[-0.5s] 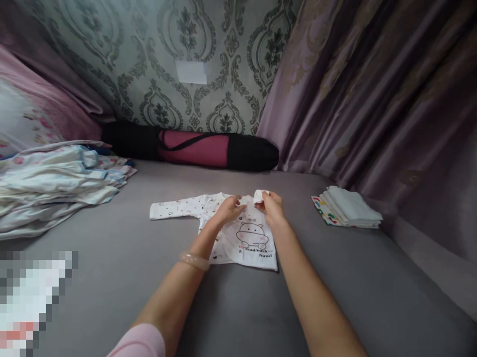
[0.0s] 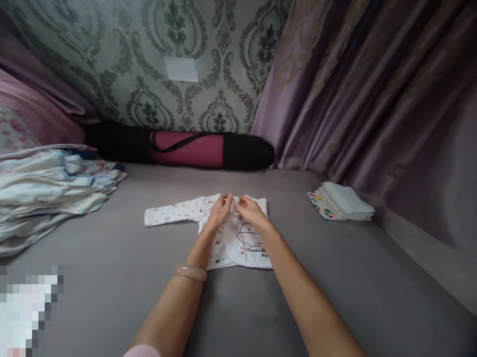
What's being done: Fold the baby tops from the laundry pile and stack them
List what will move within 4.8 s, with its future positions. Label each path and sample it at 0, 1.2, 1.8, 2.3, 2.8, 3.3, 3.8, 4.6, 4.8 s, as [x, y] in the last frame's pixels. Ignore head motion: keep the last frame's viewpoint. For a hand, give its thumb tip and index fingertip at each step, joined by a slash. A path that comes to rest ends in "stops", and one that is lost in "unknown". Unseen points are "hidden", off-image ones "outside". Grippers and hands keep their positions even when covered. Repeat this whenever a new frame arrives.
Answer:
left hand: [233, 197]/[232, 200] [226, 208]/[229, 204] [230, 206]/[233, 198] [234, 213]/[232, 203] [236, 213]/[231, 203] [235, 213]/[230, 203] [200, 206]/[196, 198] [154, 214]/[151, 216] [150, 209]/[149, 211]
right hand: [237, 203]/[237, 198] [263, 206]/[260, 199] [247, 208]/[244, 197] [245, 212]/[253, 201] [255, 212]/[260, 202] [252, 258]/[243, 238] [256, 318]/[240, 307] [204, 209]/[206, 200] [201, 209]/[206, 198]

